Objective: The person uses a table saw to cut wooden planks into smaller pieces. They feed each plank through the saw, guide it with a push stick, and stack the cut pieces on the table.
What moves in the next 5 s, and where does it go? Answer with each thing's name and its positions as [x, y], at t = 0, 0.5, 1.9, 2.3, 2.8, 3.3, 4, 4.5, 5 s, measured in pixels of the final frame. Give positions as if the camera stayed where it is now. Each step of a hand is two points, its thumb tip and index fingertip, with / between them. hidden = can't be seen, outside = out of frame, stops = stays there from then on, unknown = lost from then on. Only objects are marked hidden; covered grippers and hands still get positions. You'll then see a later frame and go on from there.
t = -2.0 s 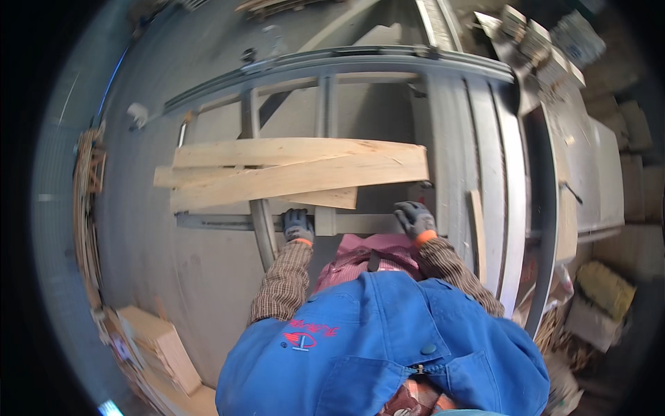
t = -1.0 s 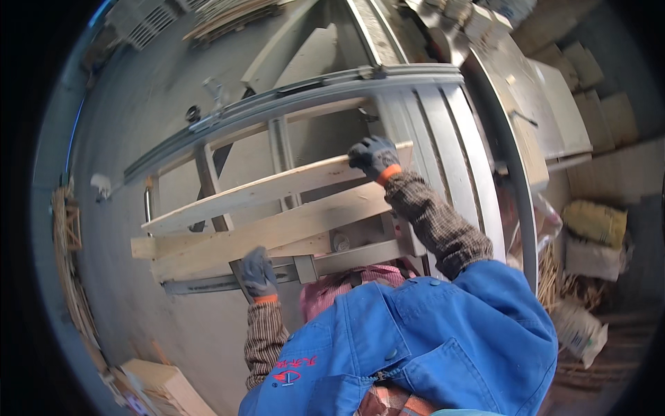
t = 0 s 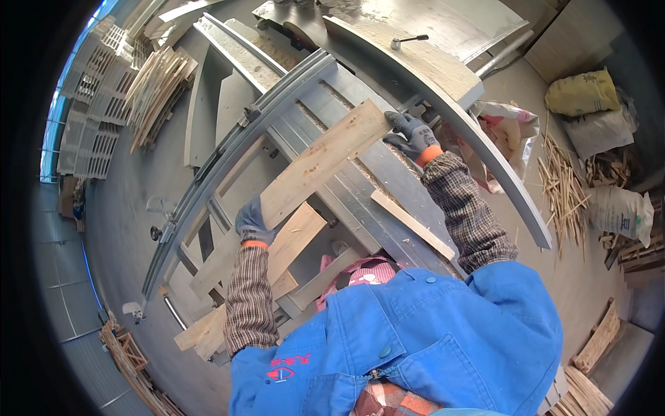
long light wooden plank: [286, 191] [295, 189] [280, 172] [281, 168] [280, 167] [259, 181] [253, 186] stops
thin wooden push stick: [412, 224] [412, 224] [404, 201] [375, 90] [446, 161] [432, 160] [436, 147] stops
left hand: [278, 225]/[255, 193] [285, 216]/[266, 184] [290, 191]/[268, 158] [287, 191]/[267, 158] [286, 188]/[267, 157] [286, 197]/[259, 181] [283, 225]/[270, 220] stops
right hand: [386, 138]/[388, 115] [402, 144]/[411, 143] [420, 226]/[426, 214] [380, 117]/[389, 99] [438, 179]/[451, 165] [444, 190]/[451, 171] [448, 167]/[461, 157] stops

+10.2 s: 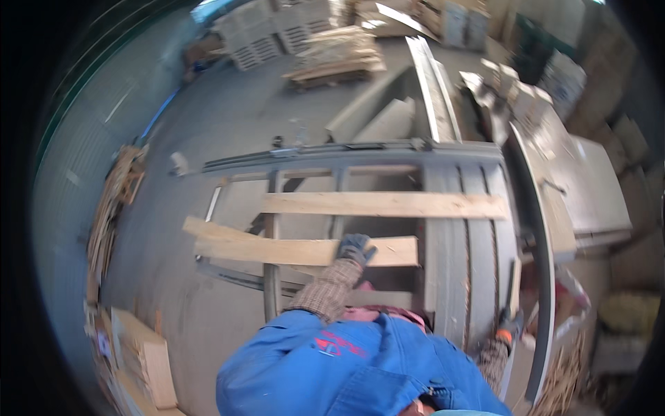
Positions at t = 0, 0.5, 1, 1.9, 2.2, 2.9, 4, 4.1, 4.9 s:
long light wooden plank: [384, 204] [395, 206] [400, 211] [425, 183] [429, 183] [433, 176] [429, 169] [429, 170] [422, 165]
thin wooden push stick: [515, 287] [510, 295] [514, 282] [513, 244] [517, 232] [518, 205] [518, 202] [519, 202] [518, 243]
metal sliding saw table with crosscut fence: [442, 237] [442, 237] [442, 237] [442, 237] [442, 237] [444, 220] stops
left hand: [375, 250]/[365, 242] [388, 228]/[384, 207] [400, 224]/[408, 198] [435, 197]/[444, 173] [435, 194]/[445, 175] [445, 185]/[453, 168] [448, 182]/[455, 165] stops
right hand: [507, 308]/[521, 309] [501, 318]/[514, 315] [505, 308]/[515, 303] [503, 271]/[513, 264] [509, 256]/[513, 250] [518, 225]/[520, 219] [517, 222]/[520, 215] [518, 222]/[521, 215] [513, 268]/[519, 260]

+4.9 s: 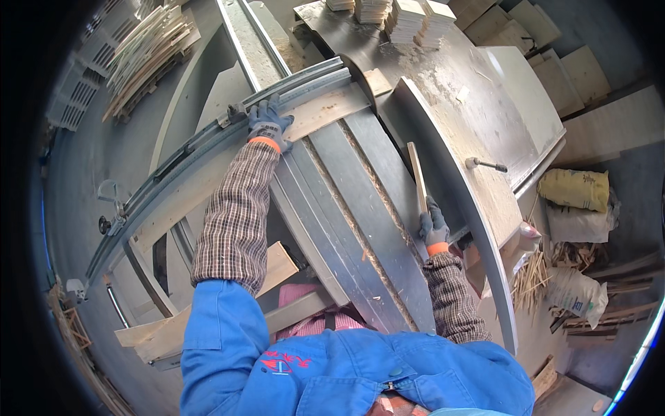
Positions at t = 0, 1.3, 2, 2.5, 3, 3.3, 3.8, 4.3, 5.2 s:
long light wooden plank: [255, 138] [259, 146] [257, 148] [273, 140] [274, 138] [271, 137] [258, 140] [261, 139] [262, 146]
thin wooden push stick: [418, 179] [409, 172] [416, 181] [411, 170] [398, 130] [397, 129] [392, 123] [414, 159] [422, 185]
metal sliding saw table with crosscut fence: [310, 203] [311, 208] [298, 212] [305, 209] [307, 206] [307, 203] [307, 200] [307, 199] [305, 212]
left hand: [289, 145]/[290, 117] [331, 129]/[332, 114] [247, 172]/[249, 149] [283, 152]/[287, 135] [287, 149]/[283, 128] [286, 148]/[282, 127] [286, 144]/[282, 124] [286, 143]/[282, 124] [289, 152]/[287, 131]
right hand: [423, 212]/[427, 198] [419, 211]/[422, 197] [425, 216]/[427, 202] [421, 205]/[423, 191] [410, 159]/[408, 149] [408, 155]/[407, 146] [403, 148]/[402, 139] [422, 190]/[423, 179] [426, 224]/[432, 209]

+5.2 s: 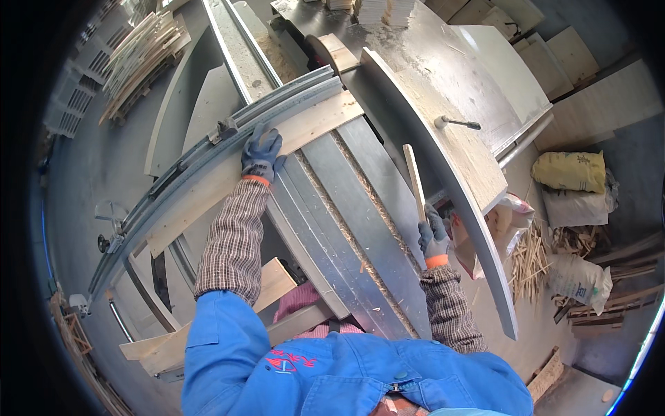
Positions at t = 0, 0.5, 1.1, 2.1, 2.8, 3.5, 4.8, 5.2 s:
long light wooden plank: [255, 154] [274, 142] [272, 141] [257, 142] [256, 150] [273, 144] [268, 140] [264, 141]
thin wooden push stick: [416, 184] [407, 177] [389, 135] [388, 136] [409, 167] [408, 174] [386, 128] [394, 139]
metal sliding saw table with crosscut fence: [301, 216] [305, 216] [303, 206] [305, 200] [303, 210] [301, 217] [305, 200] [307, 198]
left hand: [282, 159]/[278, 138] [315, 140]/[312, 122] [314, 134]/[305, 113] [311, 129]/[302, 110] [293, 152]/[285, 128] [306, 144]/[304, 125] [314, 132]/[310, 114] [314, 132]/[308, 114]
right hand: [422, 223]/[427, 207] [415, 218]/[419, 202] [400, 165]/[401, 154] [397, 168]/[398, 157] [414, 205]/[417, 191] [413, 213]/[417, 198] [397, 156]/[398, 146] [403, 173]/[404, 161]

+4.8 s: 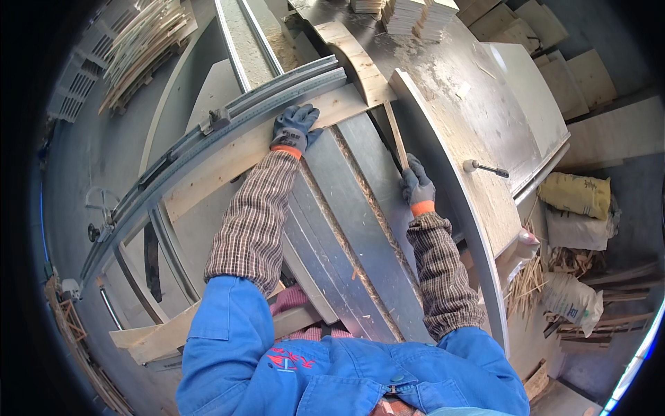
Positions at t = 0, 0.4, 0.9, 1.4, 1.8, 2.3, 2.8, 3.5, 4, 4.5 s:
long light wooden plank: [265, 137] [262, 138] [258, 139] [261, 145] [284, 138] [284, 133] [276, 134] [270, 133] [271, 135] [274, 141]
thin wooden push stick: [397, 136] [405, 150] [415, 171] [419, 182] [408, 172] [402, 146] [397, 139] [411, 158] [417, 177] [418, 189]
metal sliding saw table with crosscut fence: [301, 206] [303, 203] [295, 210] [293, 217] [297, 221] [298, 217] [302, 211] [302, 203] [295, 212] [294, 220]
left hand: [316, 132]/[314, 111] [316, 132]/[312, 110] [291, 148]/[282, 122] [285, 156]/[281, 132] [320, 139]/[320, 118] [333, 134]/[330, 113] [331, 128]/[327, 109] [317, 134]/[309, 107] [288, 150]/[278, 124] [286, 154]/[281, 130]
right hand: [405, 169]/[407, 157] [409, 188]/[413, 175] [418, 212]/[424, 196] [418, 225]/[423, 212] [415, 212]/[417, 198] [411, 183]/[412, 170] [406, 174]/[408, 162] [416, 196]/[418, 183] [421, 217]/[424, 203] [422, 228]/[426, 214]

